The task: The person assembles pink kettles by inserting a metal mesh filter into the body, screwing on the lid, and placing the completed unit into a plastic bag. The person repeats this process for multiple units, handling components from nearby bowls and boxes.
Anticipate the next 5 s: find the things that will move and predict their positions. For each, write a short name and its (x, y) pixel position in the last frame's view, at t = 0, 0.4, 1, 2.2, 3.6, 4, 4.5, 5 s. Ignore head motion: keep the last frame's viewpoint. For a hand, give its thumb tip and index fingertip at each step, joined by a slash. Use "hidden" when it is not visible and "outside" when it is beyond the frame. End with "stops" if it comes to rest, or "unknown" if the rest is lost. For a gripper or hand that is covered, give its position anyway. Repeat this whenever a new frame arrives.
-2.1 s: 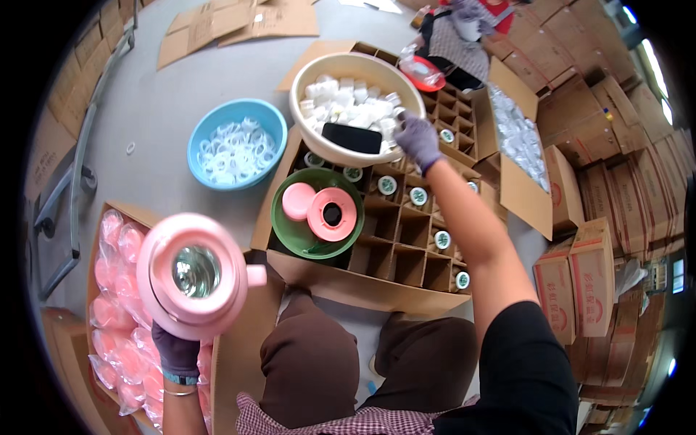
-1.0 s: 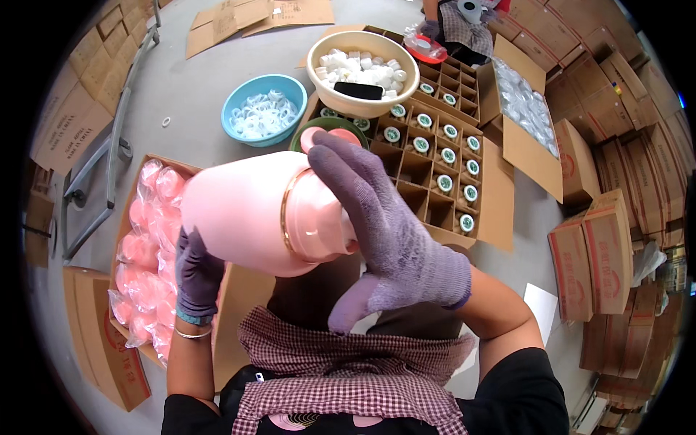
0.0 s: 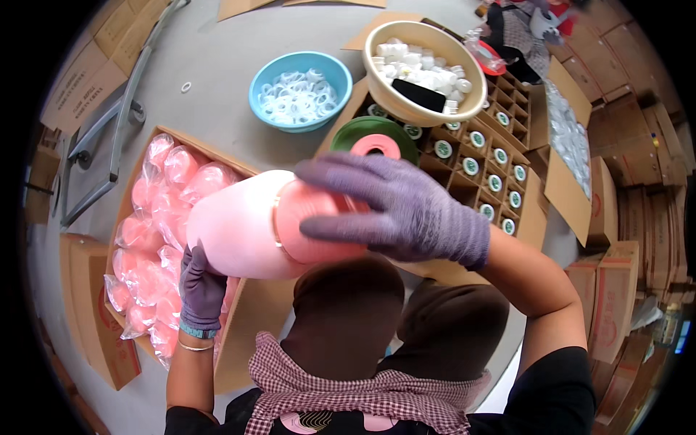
pink kettle body: (256, 224) (325, 292) (446, 377) (444, 387) stops
pink cup lid: (324, 221) (463, 309) hidden hidden hidden hidden hidden hidden
pink threaded base ring: (375, 150) (375, 150) (395, 169) (520, 275) (478, 305) (475, 341) (514, 358) (408, 145)
black screw plug: (375, 153) (375, 153) (391, 163) (498, 255) (502, 281) (501, 314) (546, 316) (531, 292)
left hand: (191, 253)/(206, 233) (261, 360)/(242, 336) (415, 188)/(416, 148) (474, 402)/(607, 304) outside/(547, 322) outside/(558, 337) unknown
right hand: (359, 225)/(327, 184) (476, 278)/(457, 245) (482, 364)/(480, 334) (609, 290)/(540, 287) (574, 415)/(584, 313) (541, 407)/outside (552, 422)/outside outside/(594, 394)

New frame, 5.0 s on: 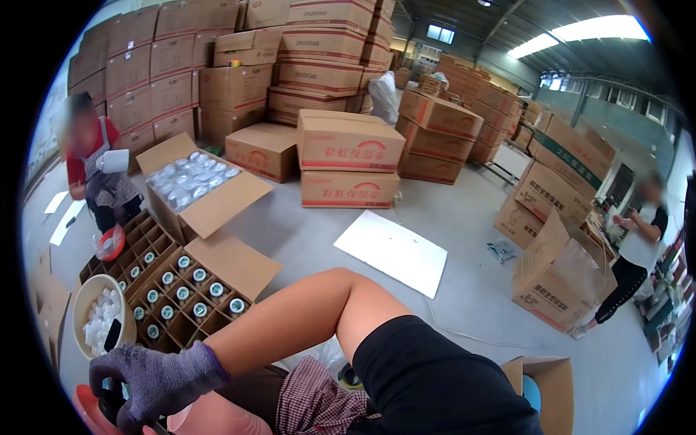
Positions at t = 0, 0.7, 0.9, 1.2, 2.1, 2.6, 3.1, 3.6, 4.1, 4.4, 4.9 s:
pink kettle body: (217, 418) (217, 418) (217, 418) (217, 418) (217, 418) (217, 418) (217, 418) (223, 434) (218, 433) outside (255, 423)
pink threaded base ring: (94, 411) (129, 428) (148, 416) (136, 424) (154, 421) (118, 406) (172, 390) (187, 407) (183, 408) (185, 414) (229, 374)
black screw plug: (111, 400) (129, 404) (134, 404) (142, 405) (144, 408) (125, 392) (184, 398) (185, 406) (182, 408) (185, 411) hidden
left hand: (167, 362)/(135, 337) (177, 385)/(148, 352) (184, 423)/(153, 381) outside/(158, 408) outside/(169, 397) outside/(132, 406) (169, 419)/(163, 392) outside/(188, 415) (181, 427)/(172, 417) (174, 384)/(166, 380) (268, 424)/(212, 416)
right hand: (135, 425)/(110, 398) outside (174, 414)/(141, 413) (178, 431)/(105, 382) (168, 417)/(137, 416) (149, 399)/(105, 344) (178, 382)/(156, 368) (196, 393)/(192, 402) (205, 378)/(195, 384) (206, 402)/(189, 399) (207, 381)/(200, 375)

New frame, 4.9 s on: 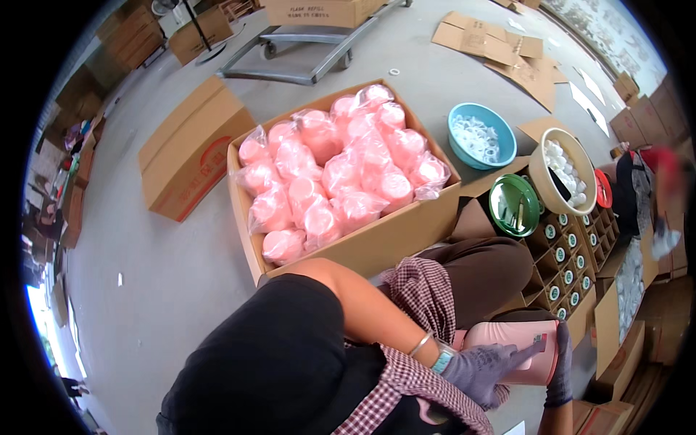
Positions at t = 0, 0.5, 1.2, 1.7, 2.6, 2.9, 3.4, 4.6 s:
pink kettle body: (511, 352) (515, 360) (492, 360) (495, 352) (477, 362) (486, 367) (496, 306) (492, 340)
pink cup lid: hidden hidden hidden hidden hidden hidden (471, 349) (544, 298)
pink threaded base ring: (556, 352) (564, 358) (534, 376) (542, 364) (529, 374) (531, 366) (538, 269) hidden
black screw plug: hidden hidden (539, 380) (546, 367) (538, 367) (535, 367) (538, 269) hidden
left hand: (520, 376)/(545, 326) (517, 366)/(542, 332) (495, 352)/(524, 333) (498, 340)/(526, 327) (491, 344)/(524, 328) (487, 365)/(510, 323) (511, 285)/(509, 279) (329, 139)/(317, 139)
right hand: (563, 332)/(558, 315) (556, 351)/(558, 319) (506, 401)/(548, 324) (517, 409)/(540, 327) (493, 417)/(507, 353) (507, 389)/(538, 327) (584, 306)/(568, 282) (555, 306)/(557, 299)

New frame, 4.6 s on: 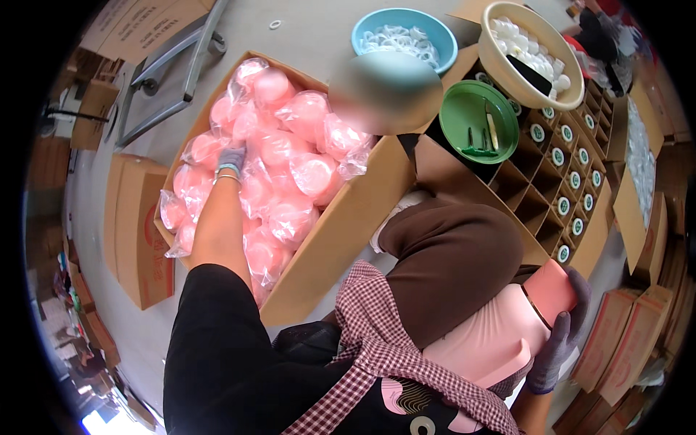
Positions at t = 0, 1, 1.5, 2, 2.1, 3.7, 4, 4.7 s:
pink kettle body: (489, 339) (463, 323) (463, 323) (463, 323) (463, 323) hidden hidden hidden
clear plastic bag: hidden (679, 252) (563, 184) (488, 318) (486, 325) hidden hidden hidden
right hand: (563, 311)/(570, 276) (606, 254)/(619, 235) (565, 237)/(573, 233) (456, 399)/(460, 392) (459, 412)/(461, 404) (523, 310)/(557, 273) unknown

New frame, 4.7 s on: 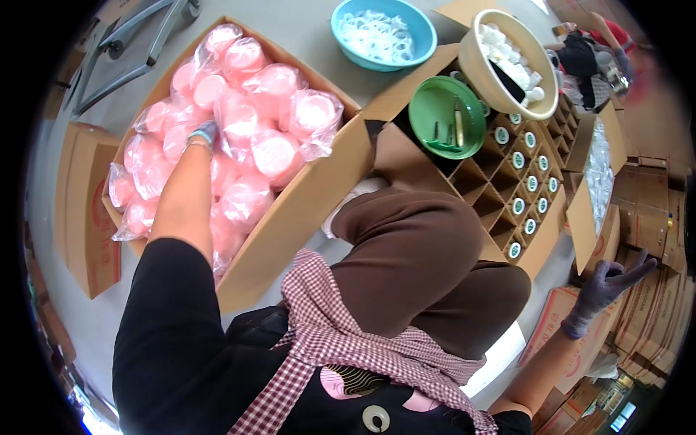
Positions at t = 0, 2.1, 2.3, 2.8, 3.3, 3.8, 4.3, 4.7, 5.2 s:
pink kettle body: hidden (409, 346) (348, 260) (537, 241) (554, 251) (554, 289) (551, 301) (527, 328) (451, 339)
pink threaded base ring: hidden hidden hidden (467, 122) (485, 100) (473, 126) stops
silvery glass liner: (518, 206) (518, 206) (518, 206) (518, 206) (518, 206) (516, 212) (565, 228) (491, 349) (387, 325)
left hand: (224, 122)/(222, 126) (292, 223)/(375, 177) (310, 248)/(337, 200) (458, 145)/(453, 108) (486, 103)/(478, 99) (510, 215)/(523, 204) (558, 233)/(577, 211) (473, 370)/(515, 330) (377, 340)/(398, 304)
right hand: (613, 266)/(655, 265) (421, 424)/outside outside/(517, 417) (555, 317)/(588, 289) (538, 297)/(562, 293) (541, 329)/(546, 332) (537, 348)/(546, 346) (561, 383)/(574, 358) (517, 366)/(520, 347)

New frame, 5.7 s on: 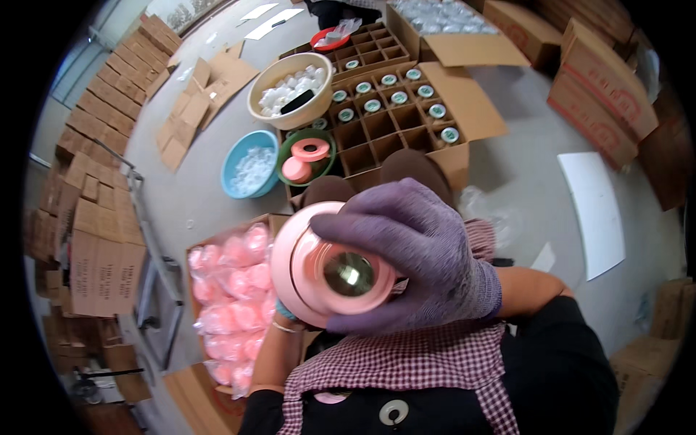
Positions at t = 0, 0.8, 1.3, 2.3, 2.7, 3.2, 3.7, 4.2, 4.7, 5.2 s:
pink kettle body: (326, 266) (295, 259) (234, 243) (261, 218) (259, 240) (249, 265) (232, 228) (322, 203) (351, 167) (357, 169)
pink cup lid: (296, 170) (296, 170) (296, 170) (296, 170) (296, 170) (299, 171) (262, 181) hidden hidden hidden
pink threaded base ring: (310, 149) (310, 149) (310, 149) (310, 149) (310, 149) (310, 149) (310, 149) (310, 149) (307, 156) (304, 117)
silvery glass liner: (348, 273) (301, 260) (223, 238) hidden hidden hidden hidden (327, 195) (354, 166) (355, 167)
white stopper: hidden hidden hidden (271, 168) (318, 212) (278, 246) hidden hidden hidden hidden
left hand: (292, 251)/(305, 222) (255, 283)/(260, 263) (243, 270)/(241, 258) (224, 256)/(227, 237) (210, 270)/(212, 258) (221, 305)/(224, 292) (209, 272)/(212, 259) (346, 256)/(330, 231) (321, 161)/(297, 151) (272, 122)/(297, 114)
right hand: (343, 302)/(331, 215) (301, 292)/(266, 227) (294, 107)/(294, 102) (288, 208)/(238, 152) (324, 235)/(290, 186) (307, 172)/(287, 168) (284, 187)/(250, 166) (381, 142)/(370, 114) (388, 199)/(370, 167) (353, 133)/(339, 86)

